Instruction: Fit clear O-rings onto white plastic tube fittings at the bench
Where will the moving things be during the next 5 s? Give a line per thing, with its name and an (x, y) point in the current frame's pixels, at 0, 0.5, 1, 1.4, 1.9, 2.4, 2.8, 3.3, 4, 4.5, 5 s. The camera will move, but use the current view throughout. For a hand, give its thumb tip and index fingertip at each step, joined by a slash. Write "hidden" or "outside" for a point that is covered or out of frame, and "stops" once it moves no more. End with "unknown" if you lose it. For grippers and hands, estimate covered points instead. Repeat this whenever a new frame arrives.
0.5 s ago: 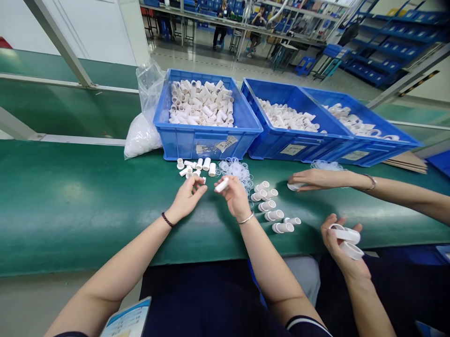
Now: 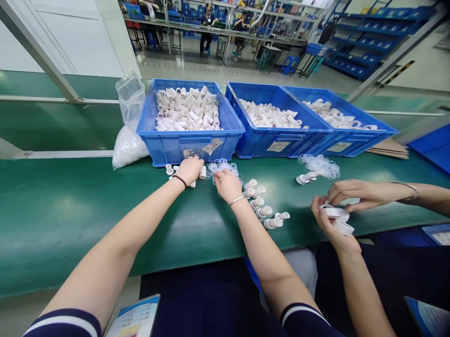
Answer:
white plastic tube fitting: hidden (193, 199) (192, 194) (195, 199) (193, 195) (193, 197) (196, 195) (200, 195) (191, 189) (224, 175) hidden
left hand: (200, 168)/(203, 170) (194, 192)/(193, 192) (200, 198)/(197, 188) (201, 202)/(198, 201) (192, 189)/(194, 193) (192, 187)/(195, 194) (196, 189)/(199, 191) (199, 192)/(199, 181) (192, 187)/(191, 185) (195, 192)/(193, 185) (192, 190)/(195, 186)
right hand: (216, 177)/(213, 177) (209, 174)/(209, 176) (202, 188)/(202, 189) (201, 191)/(198, 192) (200, 187)/(198, 187) (197, 190)/(197, 188) (207, 181)/(204, 177) (209, 183)/(202, 176) (198, 200)/(198, 195) (230, 184)/(228, 179) (259, 170)/(261, 173)

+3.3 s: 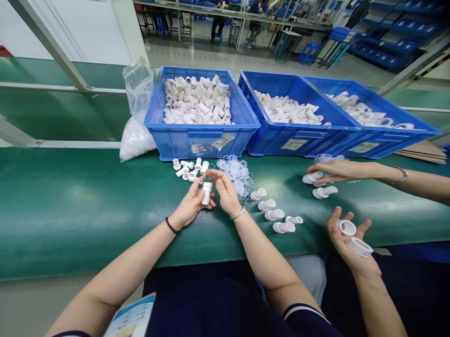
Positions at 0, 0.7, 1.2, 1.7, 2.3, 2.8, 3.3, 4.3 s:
white plastic tube fitting: (207, 193) (198, 187) (233, 174) hidden hidden hidden hidden hidden
white plastic tube fitting: hidden hidden hidden hidden (201, 191) (208, 198) (206, 196) (204, 194)
left hand: (206, 191)/(207, 178) (199, 185)/(197, 182) (202, 190)/(200, 182) (199, 187)/(202, 183) (204, 196)/(205, 189) (211, 204)/(213, 197) (210, 200)/(211, 192) (209, 197)/(205, 193)
right hand: (217, 182)/(210, 173) (205, 198)/(205, 193) (239, 184)/(237, 178) (272, 170)/(274, 173) (215, 174)/(215, 174) (218, 175)/(216, 172) (219, 175)/(219, 176) (317, 164)/(300, 170)

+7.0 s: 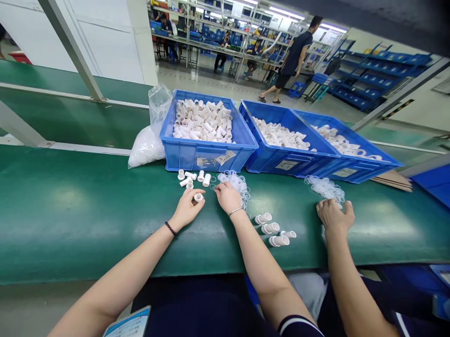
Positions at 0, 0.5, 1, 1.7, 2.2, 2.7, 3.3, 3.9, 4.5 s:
white plastic tube fitting: hidden hidden hidden hidden hidden hidden (213, 199) (209, 198) (239, 190)
white plastic tube fitting: (198, 198) (204, 199) (205, 199) (203, 200) (205, 200) (201, 201) (203, 195) (200, 200) (244, 193)
left hand: (205, 200)/(205, 193) (208, 202)/(206, 192) (207, 199)/(205, 191) (208, 202)/(205, 197) (210, 203)/(206, 197) (203, 192)/(203, 195) (209, 198)/(207, 193) (211, 204)/(196, 184) (195, 185)/(199, 179)
right hand: (349, 202)/(349, 205) (235, 192)/(236, 186) (224, 190)/(223, 189) (211, 197)/(209, 197) (212, 192)/(207, 195) (266, 206)/(249, 202) (215, 196)/(212, 191) (199, 204)/(202, 189) (232, 178)/(228, 182)

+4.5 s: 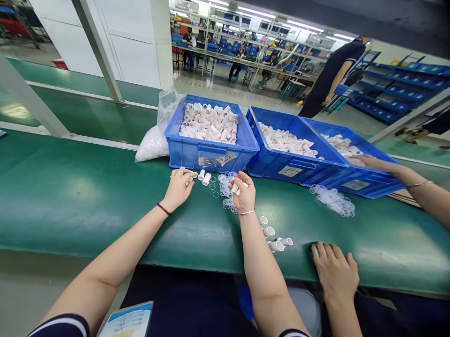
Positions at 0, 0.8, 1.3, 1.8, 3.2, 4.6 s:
white plastic tube fitting: (193, 175) (209, 199) (204, 191) (203, 193) (205, 198) (236, 178)
left hand: (192, 181)/(197, 175) (210, 198)/(206, 196) (210, 194)/(210, 189) (207, 195)/(205, 195) (210, 192)/(211, 198) (207, 195)/(207, 189)
right hand: (228, 176)/(224, 179) (324, 240)/(314, 241) (215, 185)/(216, 189) (210, 190)/(210, 192) (214, 183)/(212, 178) (238, 183)/(240, 182)

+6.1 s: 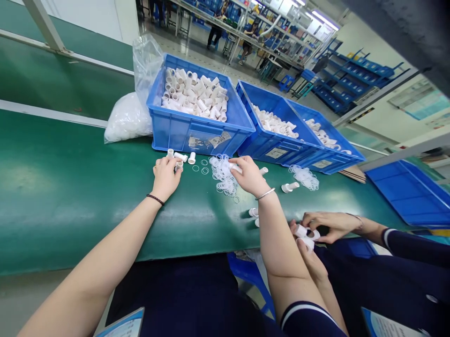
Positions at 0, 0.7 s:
white plastic tube fitting: (234, 168) (261, 194)
white plastic tube fitting: (177, 167) (191, 171)
left hand: (181, 169)/(182, 162) (191, 171)/(189, 166)
right hand: (235, 169)/(232, 160) (260, 192)/(264, 188)

